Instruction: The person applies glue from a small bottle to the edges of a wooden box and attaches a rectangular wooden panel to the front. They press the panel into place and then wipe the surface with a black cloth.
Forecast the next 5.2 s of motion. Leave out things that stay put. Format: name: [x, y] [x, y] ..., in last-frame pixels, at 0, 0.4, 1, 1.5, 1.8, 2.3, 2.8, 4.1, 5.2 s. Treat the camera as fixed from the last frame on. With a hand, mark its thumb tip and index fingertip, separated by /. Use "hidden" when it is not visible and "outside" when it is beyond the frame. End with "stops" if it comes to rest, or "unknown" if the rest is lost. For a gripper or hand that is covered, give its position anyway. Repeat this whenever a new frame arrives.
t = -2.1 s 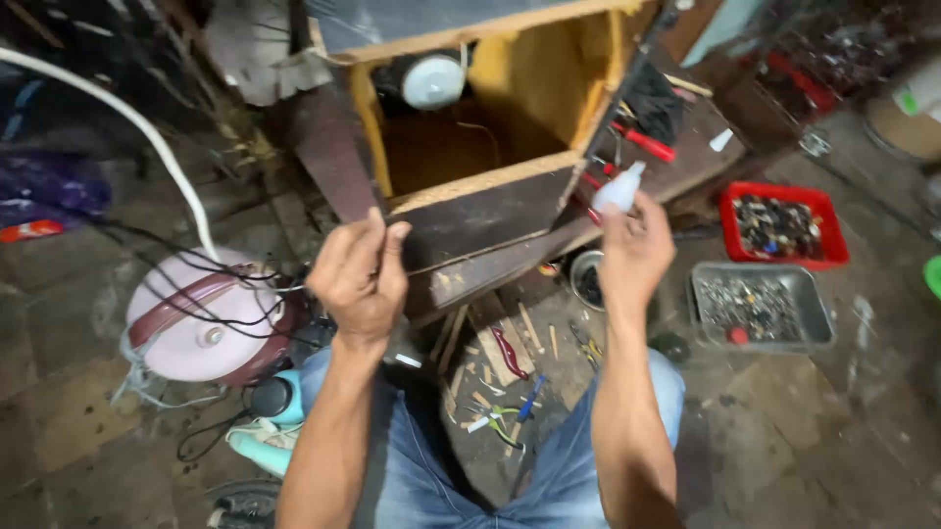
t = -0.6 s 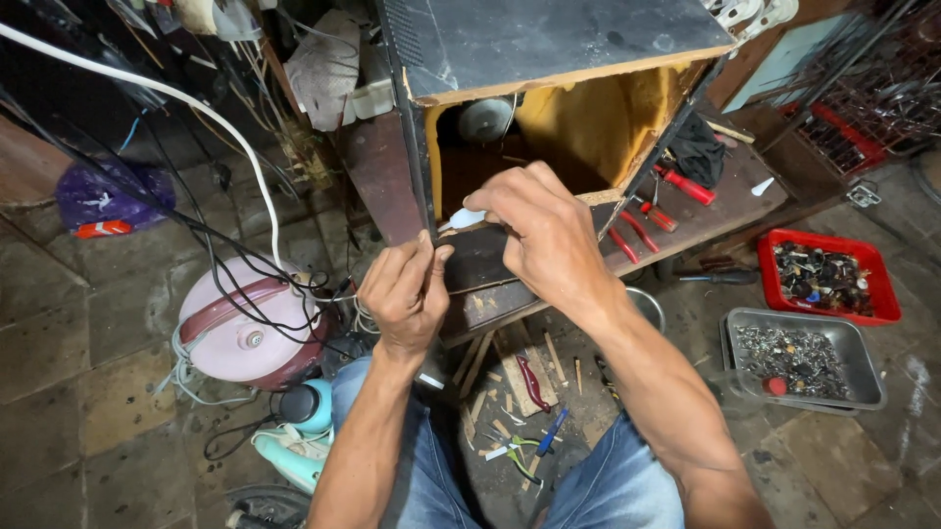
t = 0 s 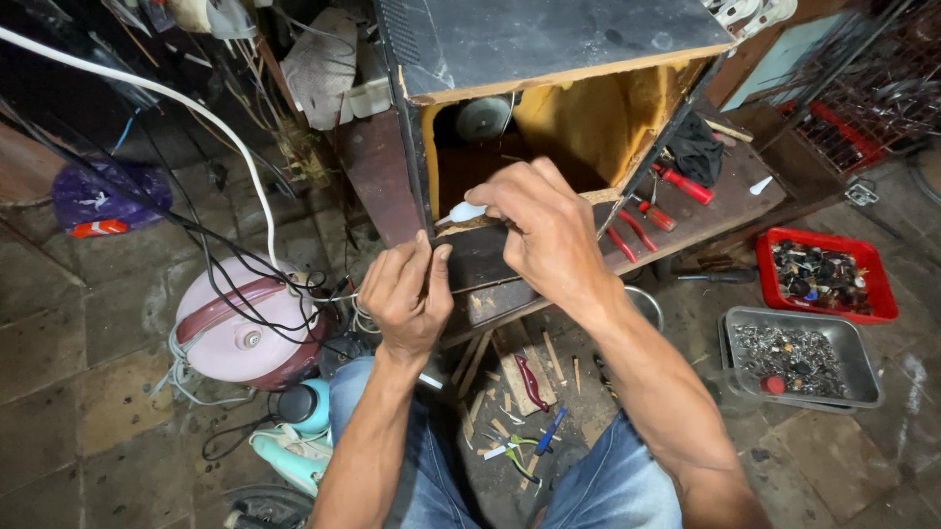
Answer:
small white glue bottle: [468, 212] [463, 214] [471, 210] [468, 212] [498, 193] [518, 174] [527, 170] stops
left hand: [445, 247]/[430, 237] [444, 246]/[430, 236] [443, 246]/[429, 237] [444, 247]/[430, 237] [445, 245]/[431, 238] [445, 246]/[432, 238] [446, 244]/[434, 242] [468, 239]/[432, 237] [468, 240]/[432, 238]
right hand: [500, 192]/[470, 209] [497, 195]/[467, 210] [501, 193]/[474, 208] [509, 193]/[473, 209] [523, 185]/[508, 180] [535, 173]/[529, 155] stops

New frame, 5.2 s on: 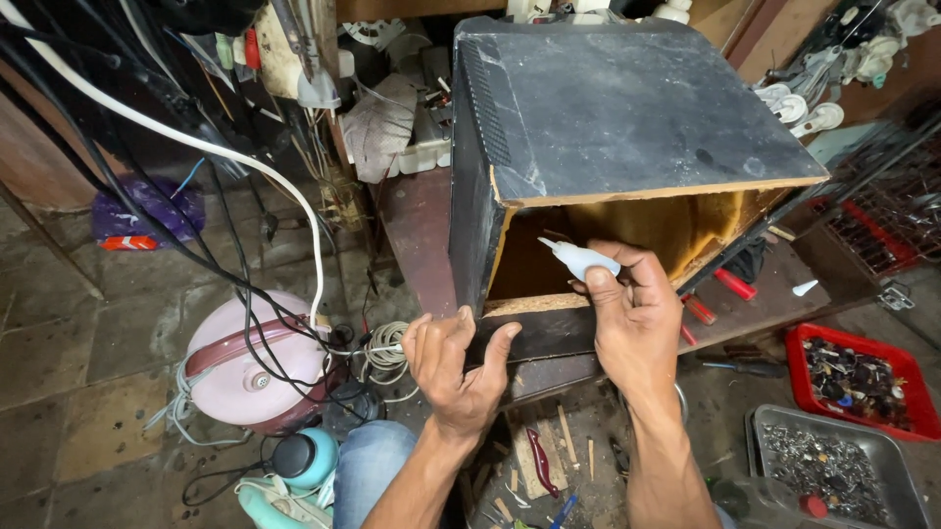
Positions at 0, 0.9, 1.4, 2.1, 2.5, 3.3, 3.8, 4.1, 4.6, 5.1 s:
small white glue bottle: [582, 260] [585, 260] [590, 259] [667, 332] [673, 355] [740, 330] [730, 316] [735, 302] [706, 273] [692, 263]
left hand: [515, 327]/[477, 320] [515, 329]/[477, 318] [517, 329]/[479, 320] [516, 335]/[476, 324] [513, 332]/[474, 328] [550, 313]/[468, 303] [540, 308]/[473, 300] [535, 305]/[472, 299] stops
right hand: [592, 269]/[593, 250] [594, 267]/[595, 250] [602, 266]/[606, 241] [670, 350]/[687, 320] [672, 372]/[691, 346] [741, 339]/[757, 327] [727, 325]/[747, 314] [718, 311]/[742, 298] [692, 278]/[709, 264] [673, 276]/[687, 262]

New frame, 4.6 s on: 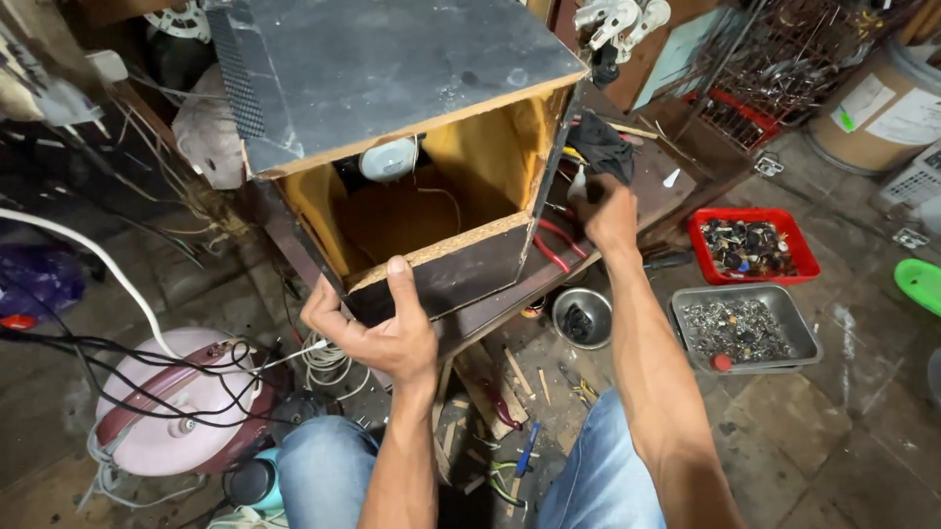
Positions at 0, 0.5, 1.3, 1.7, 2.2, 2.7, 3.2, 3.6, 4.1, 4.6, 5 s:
small white glue bottle: [578, 188] [564, 182] [557, 192] [557, 192] [557, 192] [557, 192] [557, 192] [557, 192] [557, 192] [557, 192] [563, 186]
black wooden speaker box: [409, 144] [409, 144] [413, 149] [412, 164] [406, 179] [392, 192] [378, 151] [382, 146] [390, 146] stops
left hand: [393, 262]/[334, 276] [394, 264]/[335, 277] [381, 284]/[324, 280] [345, 308]/[328, 283] [340, 304]/[345, 295] [325, 272]/[325, 257] [328, 213]/[310, 231] [357, 195]/[279, 180] [394, 191]/[333, 193] [396, 186]/[333, 176] [387, 180]/[330, 170]
right hand: [569, 195]/[581, 179] [553, 198]/[564, 182] [535, 234]/[528, 215] [500, 257]/[527, 202] [505, 252]/[530, 204] [491, 220]/[519, 163] [480, 191]/[503, 128] [474, 184]/[499, 121] [476, 185]/[487, 129] [591, 167]/[599, 152] [557, 188]/[567, 184]

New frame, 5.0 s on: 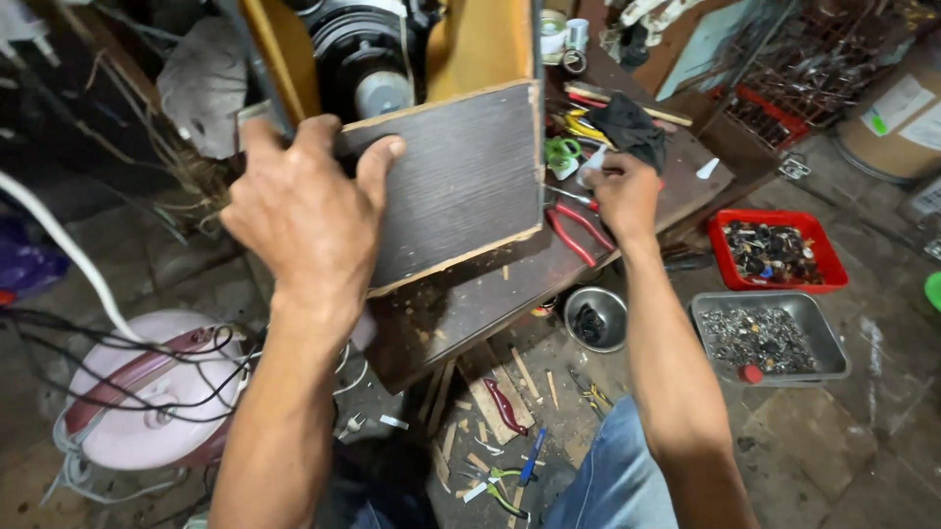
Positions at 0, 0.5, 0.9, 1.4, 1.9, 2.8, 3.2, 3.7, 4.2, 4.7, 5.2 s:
small white glue bottle: [593, 168] [476, 305] [405, 312] [398, 310] [395, 311] [501, 280] [482, 286] [456, 288] [452, 289] [512, 272] [550, 265]
black wooden speaker box: [412, 88] [402, 108] [395, 110] [395, 110] [395, 109] [400, 114] [399, 110] [396, 117] [398, 118] [399, 115] [404, 114]
left hand: [398, 136]/[329, 119] [401, 146]/[328, 149] [402, 147]/[332, 157] [401, 148]/[332, 154] [399, 147]/[333, 154] [399, 150]/[329, 150] [397, 149]/[323, 150] [396, 147]/[325, 154] [395, 148]/[323, 154] [398, 151]/[321, 147] [391, 147]/[325, 139]
right hand: [585, 170]/[596, 166] [482, 322]/[483, 286] [407, 322]/[413, 297] [396, 318]/[400, 295] [393, 316]/[395, 299] [509, 289]/[517, 269] [489, 295]/[492, 278] [462, 296]/[465, 278] [453, 295]/[455, 280] [519, 282]/[526, 263] [555, 273]/[559, 257]

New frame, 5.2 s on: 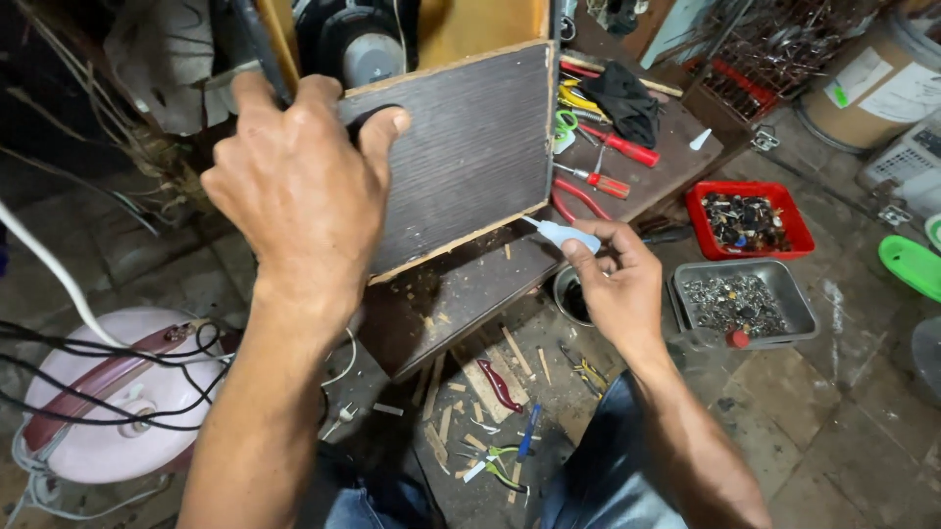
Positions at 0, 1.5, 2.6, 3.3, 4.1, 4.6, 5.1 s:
small white glue bottle: [566, 237] [600, 227] [602, 212] [596, 176] stops
right hand: [570, 246]/[574, 229] [602, 235]/[608, 221] [603, 221]/[613, 205] [597, 182]/[605, 172] [595, 181]/[604, 171] [597, 178]/[607, 166] [596, 173]/[604, 162]

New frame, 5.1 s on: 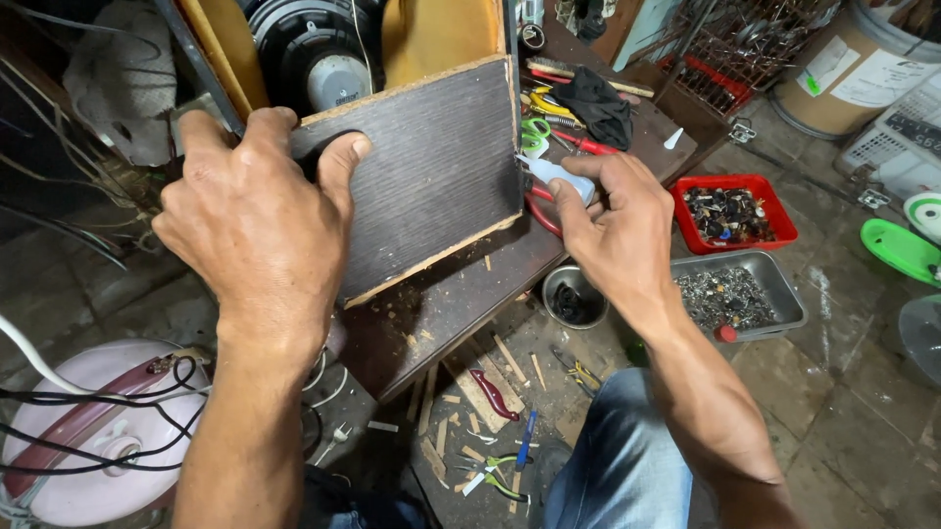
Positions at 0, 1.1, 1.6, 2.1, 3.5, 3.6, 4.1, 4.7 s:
small white glue bottle: [559, 178] [498, 273] [474, 272] [470, 273] [497, 260] [507, 255] [611, 229] [611, 237]
black wooden speaker box: [375, 87] [368, 87] [363, 89] [367, 95] [368, 90] [369, 90] [358, 69] [374, 88]
left hand: [363, 136]/[287, 116] [370, 136]/[286, 141] [370, 139]/[286, 146] [368, 136]/[283, 146] [367, 134]/[285, 142] [367, 135]/[282, 142] [366, 143]/[290, 150] [387, 178]/[311, 166]
right hand: [561, 182]/[568, 171] [504, 284]/[508, 264] [477, 282]/[478, 265] [471, 280]/[470, 265] [499, 269]/[500, 253] [512, 267]/[512, 246] [611, 241]/[625, 224] [611, 250]/[622, 233]

